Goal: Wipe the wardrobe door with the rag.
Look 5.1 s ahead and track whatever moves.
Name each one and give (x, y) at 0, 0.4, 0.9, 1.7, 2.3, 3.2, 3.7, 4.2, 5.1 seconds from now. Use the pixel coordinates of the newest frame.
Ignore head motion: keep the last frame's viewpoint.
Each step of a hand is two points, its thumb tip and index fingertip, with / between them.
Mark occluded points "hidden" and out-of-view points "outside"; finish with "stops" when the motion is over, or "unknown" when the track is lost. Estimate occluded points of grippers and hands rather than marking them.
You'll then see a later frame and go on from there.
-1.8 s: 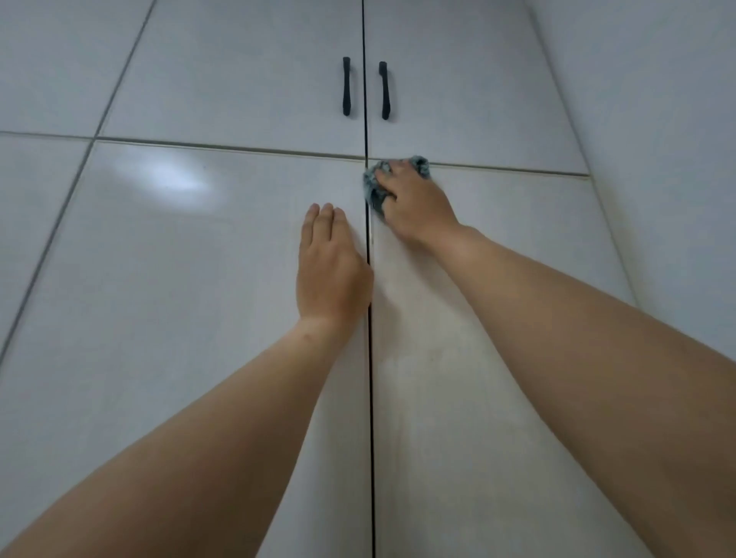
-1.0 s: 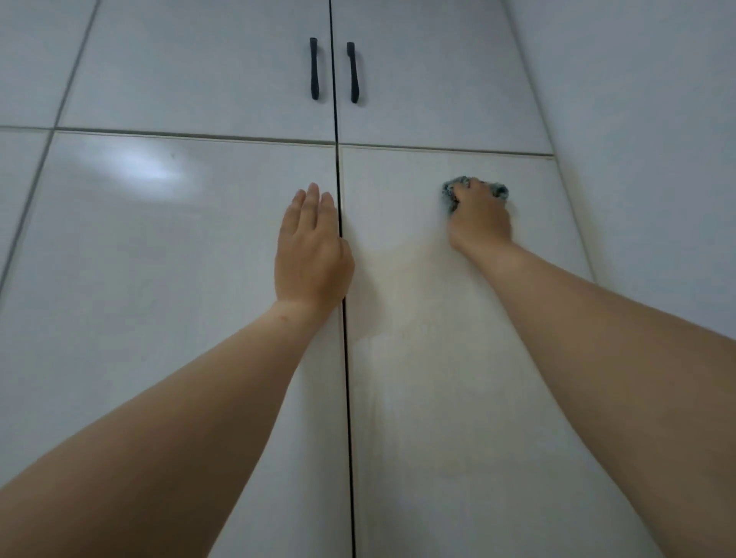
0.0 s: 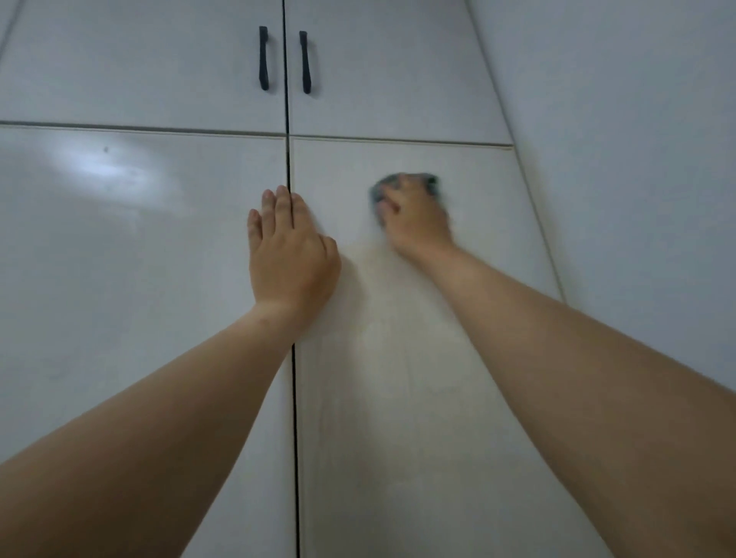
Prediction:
blue-green knitted rag: (403, 192) (499, 213) (322, 254) (321, 261) (407, 271) (501, 243) (393, 298) (321, 254) (437, 285)
left hand: (313, 235)/(287, 193) (312, 235)/(287, 193) (259, 266)/(244, 217) (254, 268)/(239, 214) (324, 279)/(297, 227) (352, 276)/(306, 229) (321, 279)/(295, 224) (242, 302)/(248, 248) (313, 314)/(292, 264)
right hand: (389, 203)/(388, 191) (487, 238)/(482, 199) (327, 287)/(307, 244) (323, 290)/(304, 256) (421, 301)/(398, 256) (504, 261)/(500, 221) (410, 322)/(383, 280) (321, 277)/(303, 232) (427, 308)/(430, 267)

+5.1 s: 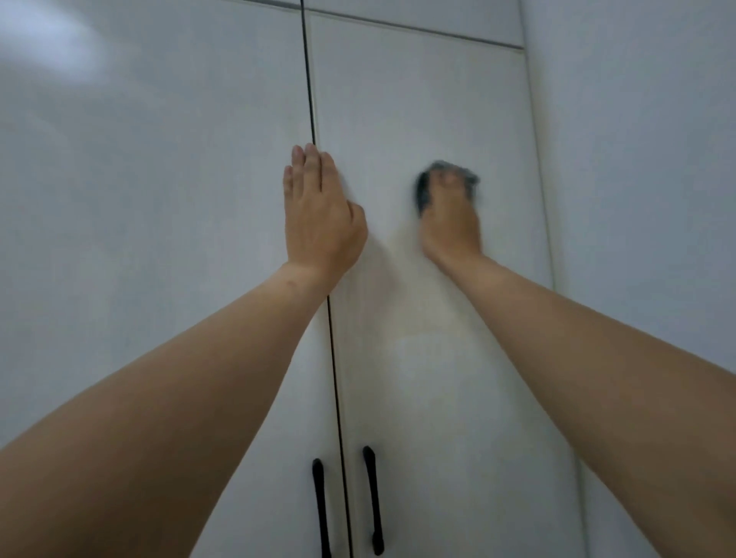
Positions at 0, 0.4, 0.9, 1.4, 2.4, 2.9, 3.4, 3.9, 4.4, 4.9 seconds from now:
blue-green knitted rag: (445, 184) (487, 180) (497, 197) (449, 213) (356, 224) (346, 272) (459, 240) (462, 236) (482, 256) (437, 300)
left hand: (341, 203)/(317, 155) (352, 204)/(327, 158) (359, 204)/(330, 157) (343, 202)/(320, 153) (308, 221)/(297, 171) (321, 254)/(307, 209) (346, 267)/(329, 214) (354, 268)/(331, 215) (356, 267)/(331, 216) (349, 269)/(332, 214)
right hand: (435, 204)/(439, 168) (474, 195)/(482, 165) (486, 215)/(493, 182) (421, 221)/(431, 207) (367, 249)/(349, 216) (349, 301)/(342, 289) (449, 258)/(441, 237) (457, 247)/(461, 235) (497, 269)/(490, 241) (432, 322)/(431, 295)

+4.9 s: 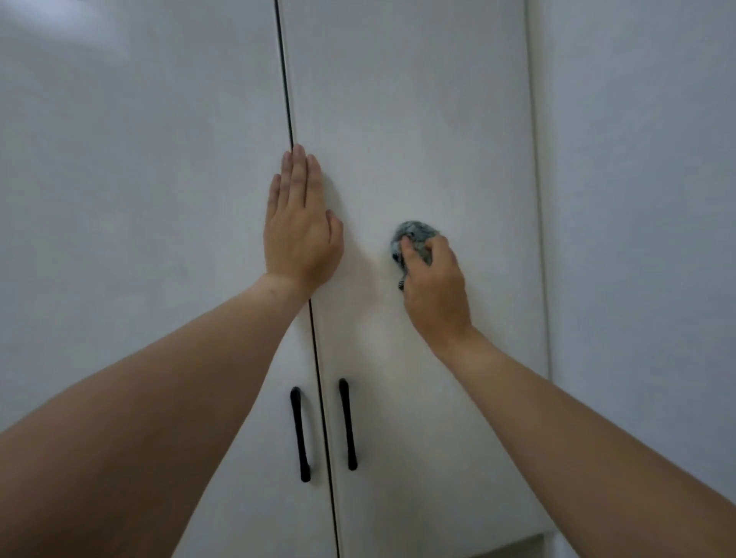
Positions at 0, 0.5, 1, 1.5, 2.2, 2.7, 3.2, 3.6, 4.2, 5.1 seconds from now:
blue-green knitted rag: (413, 244) (314, 224) (343, 280) (460, 235) (477, 251) (362, 294) (336, 327) (410, 290) (533, 290) (336, 350)
left hand: (321, 211)/(303, 156) (270, 237)/(253, 187) (295, 244)/(280, 192) (345, 250)/(321, 201) (353, 248)/(326, 196) (325, 260)/(308, 197) (270, 282)/(268, 230) (347, 301)/(330, 246) (364, 289)/(343, 240) (302, 345)/(285, 303)
right hand: (407, 266)/(407, 239) (323, 244)/(310, 220) (356, 301)/(337, 278) (454, 254)/(449, 224) (480, 276)/(478, 250) (360, 317)/(348, 294) (351, 333)/(332, 319) (419, 305)/(412, 284) (531, 311)/(537, 290) (351, 366)/(330, 352)

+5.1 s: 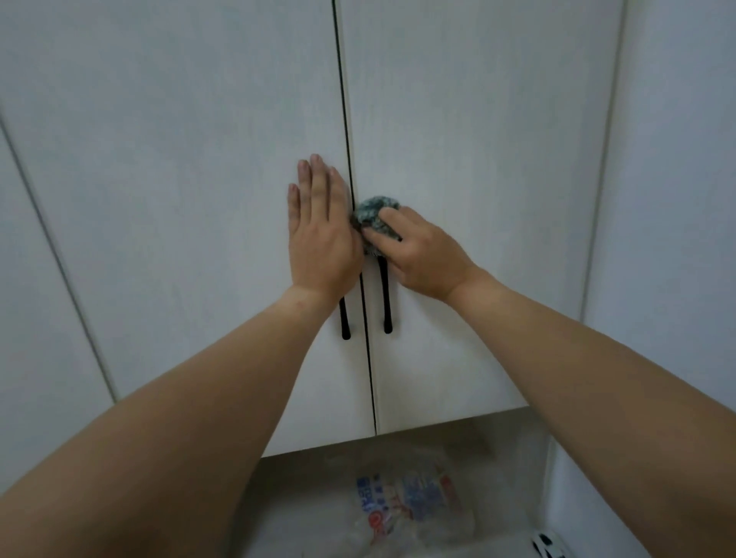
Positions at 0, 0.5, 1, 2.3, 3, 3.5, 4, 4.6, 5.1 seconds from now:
blue-green knitted rag: (376, 220) (498, 198) (583, 213) (357, 264) (357, 253) (434, 261) (538, 260) (464, 306) (379, 349)
left hand: (343, 212)/(326, 168) (397, 237)/(368, 186) (462, 223)/(453, 166) (319, 259)/(308, 219) (303, 255)/(297, 216) (355, 288)/(347, 246) (444, 310)/(412, 252) (463, 306)/(417, 250) (342, 311)/(357, 264)
right hand: (391, 236)/(371, 222) (498, 216)/(496, 205) (578, 234)/(593, 216) (363, 282)/(358, 272) (357, 269)/(357, 257) (429, 278)/(434, 254) (529, 274)/(535, 257) (473, 316)/(470, 309) (378, 359)/(377, 345)

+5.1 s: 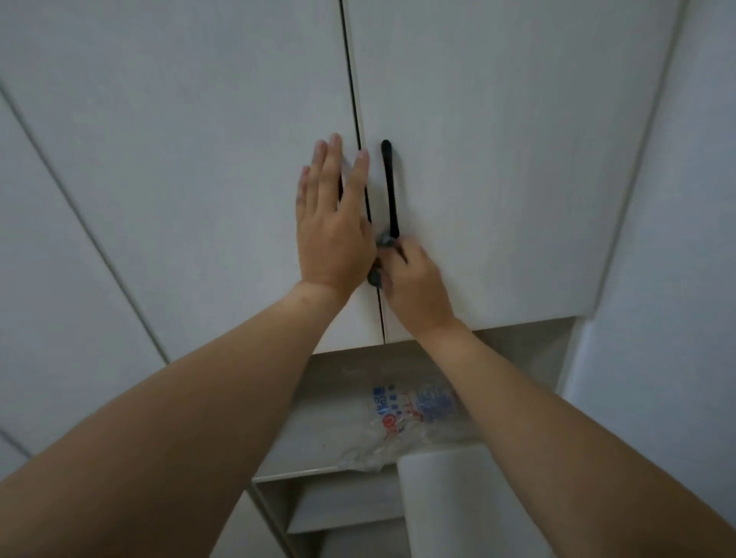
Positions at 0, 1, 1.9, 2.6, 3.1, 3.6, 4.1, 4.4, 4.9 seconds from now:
blue-green knitted rag: (384, 255) (398, 322) (447, 203) (469, 222) (462, 318) (501, 283) (541, 179) (543, 291) (583, 228)
left hand: (339, 208)/(354, 152) (392, 330)/(399, 317) (440, 230)/(438, 212) (456, 251)/(458, 238) (447, 323)/(455, 329) (486, 297)/(492, 298) (529, 193)/(536, 186) (529, 311)/(537, 291) (535, 256)/(549, 231)
right hand: (383, 266)/(382, 251) (409, 326)/(405, 320) (465, 215)/(460, 204) (486, 243)/(479, 225) (470, 329)/(465, 328) (507, 292)/(506, 297) (544, 196)/(538, 192) (532, 304)/(537, 300) (573, 248)/(585, 226)

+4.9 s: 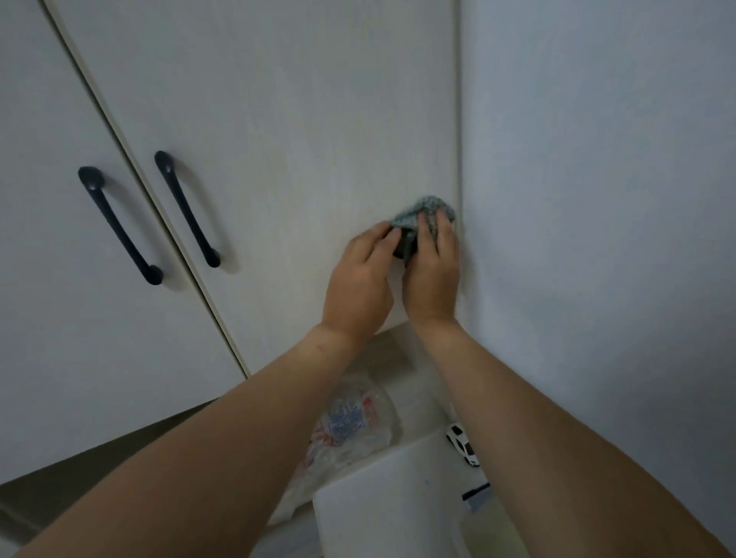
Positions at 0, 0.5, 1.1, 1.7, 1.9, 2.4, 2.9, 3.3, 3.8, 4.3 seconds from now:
blue-green knitted rag: (421, 222) (436, 199) (439, 278) (390, 373) (368, 404) (354, 548) outside outside outside outside
left hand: (377, 259)/(389, 230) (368, 251)/(345, 188) (344, 259)/(346, 192) (379, 351)/(388, 360) (365, 395)/(359, 417) (341, 500)/(335, 525) outside outside outside outside
right hand: (420, 242)/(427, 219) (415, 222)/(436, 190) (424, 293)/(442, 278) (385, 379)/(375, 374) (365, 409)/(353, 415) outside outside outside outside outside

